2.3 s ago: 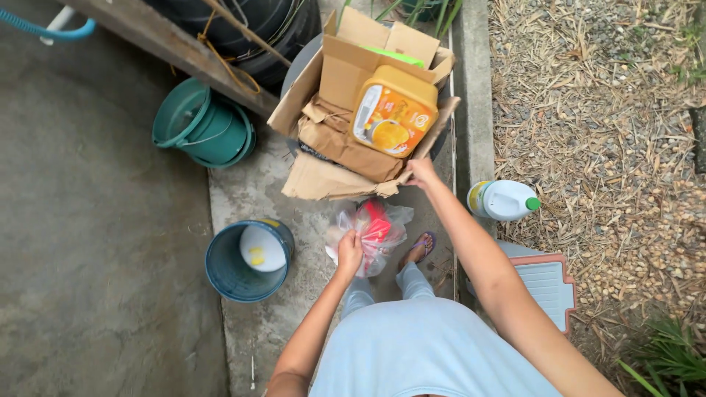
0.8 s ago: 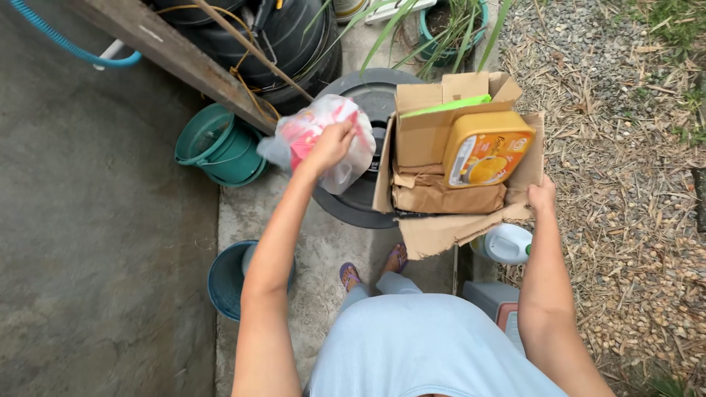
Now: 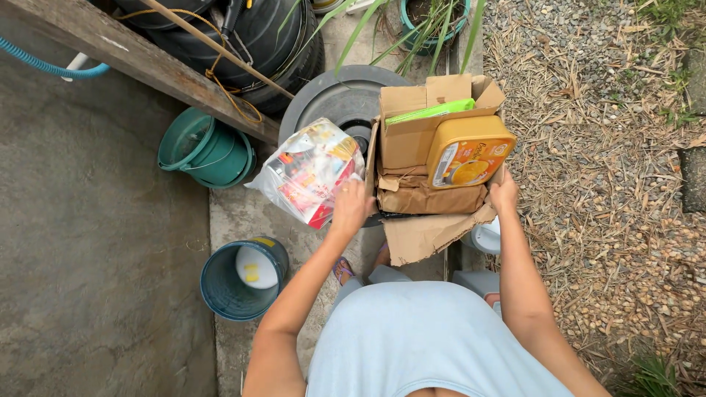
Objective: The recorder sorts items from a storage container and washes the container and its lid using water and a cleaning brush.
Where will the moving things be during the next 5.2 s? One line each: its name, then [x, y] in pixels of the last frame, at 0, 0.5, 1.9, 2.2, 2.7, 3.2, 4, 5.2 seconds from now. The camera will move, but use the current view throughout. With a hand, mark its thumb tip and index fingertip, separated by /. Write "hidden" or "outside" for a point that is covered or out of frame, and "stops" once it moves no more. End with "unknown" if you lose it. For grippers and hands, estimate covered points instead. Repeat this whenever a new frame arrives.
cardboard box of recyclables: [436, 160] [437, 158] [573, 84] [559, 88] [566, 84] [559, 94] [550, 124] [630, 174]
clear plastic bag of trash: [312, 173] [312, 173] [312, 173] [312, 173] [312, 173] [312, 173] [312, 173] [390, 200]
left hand: [368, 198]/[360, 189] [375, 200]/[374, 202] [469, 67]/[471, 66] [462, 68]/[465, 65] [466, 68]/[466, 67] [462, 90]/[454, 72] [465, 183]/[456, 170] [447, 240]/[452, 217]
right hand: [496, 184]/[503, 165] [496, 184]/[503, 168] [501, 175]/[508, 172] [474, 175]/[485, 176] [480, 174]/[489, 175] [472, 169]/[483, 181] [459, 191]/[468, 182] [464, 215]/[472, 212]

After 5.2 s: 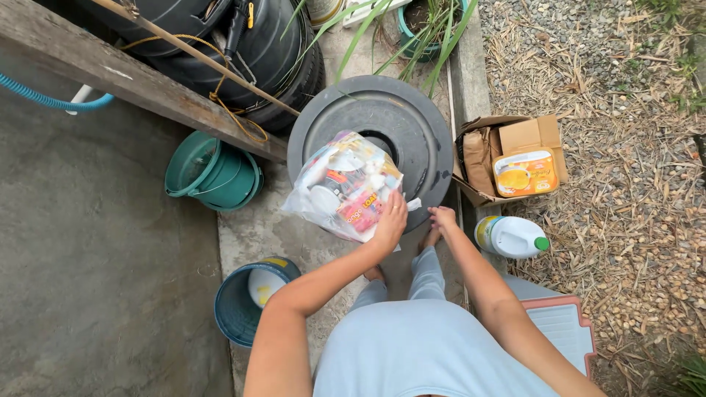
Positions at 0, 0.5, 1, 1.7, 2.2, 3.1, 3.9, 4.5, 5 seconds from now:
clear plastic bag of trash: [347, 185] [350, 180] [323, 176] [288, 186] [299, 185] [396, 159] [378, 185] [354, 217] hidden
round gray trash can lid: [371, 149] [378, 149] [383, 152] [362, 68] [365, 51] [369, 64] [367, 87] [362, 112] [393, 161]
left hand: [399, 221]/[403, 199] [395, 224]/[396, 207] [342, 200]/[342, 198] [297, 199]/[297, 190] [304, 195]/[299, 185] [367, 174]/[359, 153] [383, 190]/[392, 171] [392, 203]/[392, 192] [359, 242]/[357, 230]
right hand: [429, 207]/[437, 205] [434, 203]/[440, 203] [439, 200]/[445, 200] [427, 62]/[436, 67] [426, 11]/[428, 16] [408, 86]/[412, 92] [420, 117]/[416, 121] [415, 164]/[412, 167] [429, 236]/[429, 236]

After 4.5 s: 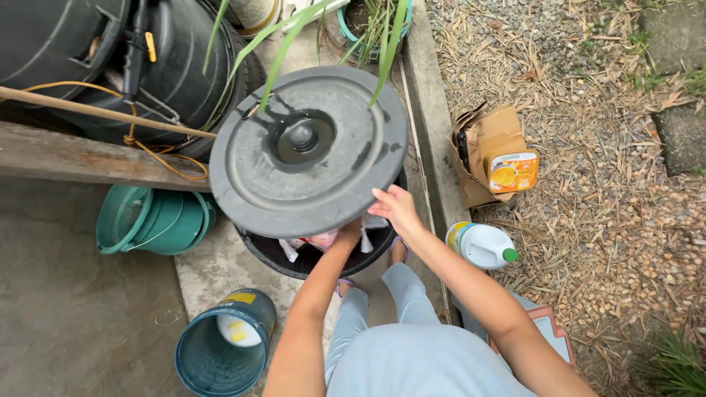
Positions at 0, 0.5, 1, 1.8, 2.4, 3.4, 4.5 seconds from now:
cardboard box of recyclables: [494, 154] [494, 154] [494, 154] [494, 154] [490, 110] [469, 118] [394, 213]
round gray trash can lid: [309, 149] [351, 190] [341, 198] [392, 240] stops
left hand: [362, 222]/[362, 210] [326, 271]/[323, 259] [317, 261]/[305, 243] [421, 210]/[423, 190] [446, 84]/[443, 70] [432, 78]/[431, 75] [305, 263]/[306, 258]
right hand: [377, 189]/[374, 192] [401, 254]/[401, 254] [400, 253]/[411, 256] [483, 200]/[491, 194] [475, 182]/[476, 190] [459, 180]/[458, 184] [464, 244]/[467, 233]

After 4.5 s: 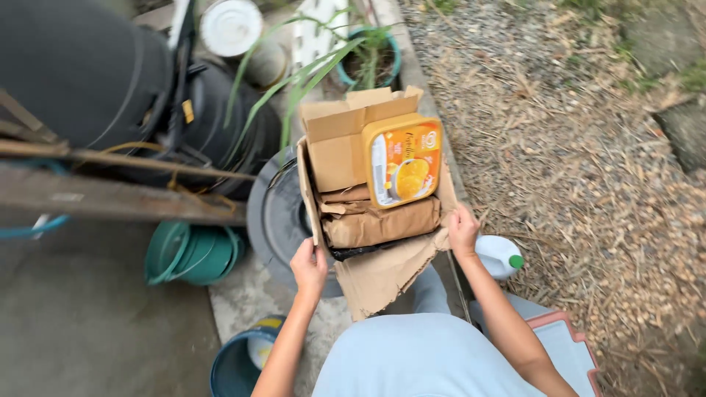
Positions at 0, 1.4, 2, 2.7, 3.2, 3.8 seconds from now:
cardboard box of recyclables: [375, 187] [308, 192] [334, 197] stops
white jug with green cap: [496, 256] [496, 256] [496, 256] [486, 241] [488, 236] [513, 236]
left hand: [317, 246]/[317, 241] [260, 222]/[247, 209] [438, 278]/[447, 263] [484, 256]/[486, 244] [487, 247]/[491, 234] [492, 256]/[500, 247]
right hand: [457, 211]/[457, 201] [362, 227]/[381, 211] [481, 260]/[481, 256] [480, 246]/[471, 246] [478, 244]/[469, 241] [493, 252]/[493, 250]

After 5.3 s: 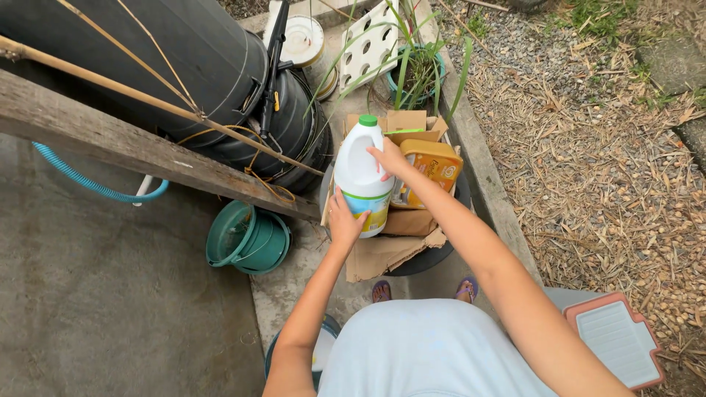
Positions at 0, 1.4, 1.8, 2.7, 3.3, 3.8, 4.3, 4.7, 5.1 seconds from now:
white jug with green cap: [364, 179] [343, 150] [343, 150] [343, 150] [343, 150] hidden hidden hidden hidden
small gray bin with pink-rimmed lid: [609, 340] [609, 340] [609, 340] [622, 267] [625, 282] [569, 294] [528, 304] [530, 311] [566, 322]
left hand: [369, 213]/[336, 187] [420, 224]/[420, 199] [488, 282]/[500, 267] [562, 248]/[551, 232] [579, 264]/[566, 253] [541, 281]/[532, 259] [513, 284]/[498, 264] [525, 288]/[521, 268] [572, 289]/[586, 282]
right hand: [367, 148]/[373, 146] [444, 196]/[454, 183] [533, 293]/[540, 293] [605, 305]/[616, 314] [615, 316]/[611, 318] [547, 327]/[556, 341] [509, 332]/[518, 348] [534, 351]/[526, 355] [604, 370]/[593, 373]

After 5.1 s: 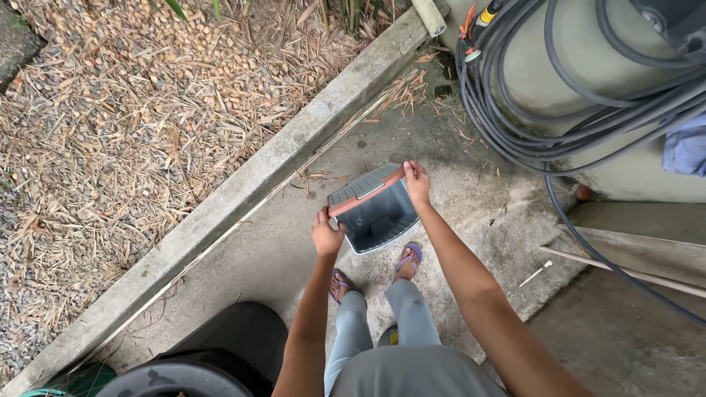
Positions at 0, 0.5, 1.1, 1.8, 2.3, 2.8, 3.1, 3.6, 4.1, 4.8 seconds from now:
small gray bin with pink-rimmed lid: [373, 210] [390, 196] [409, 195] stops
gray garden hose with spray nozzle: [568, 94] [568, 94] [568, 94] [552, 35] [564, 28] [511, 147] [500, 167] [520, 151] [552, 208] [543, 258]
left hand: [338, 219]/[324, 204] [372, 195]/[374, 187] [434, 185]/[419, 168] [646, 26]/outside outside [483, 111]/[485, 113] [459, 125]/[462, 129] [484, 114]/[491, 118] [608, 178]/[609, 181] [643, 316]/[639, 310]
right hand: [405, 161]/[411, 160] [411, 174]/[424, 160] [555, 43]/[558, 26] outside [645, 19]/[657, 5] [618, 153]/[632, 142] [617, 182]/[631, 173] [699, 195]/[699, 194] [699, 318]/outside [701, 271]/[683, 255]

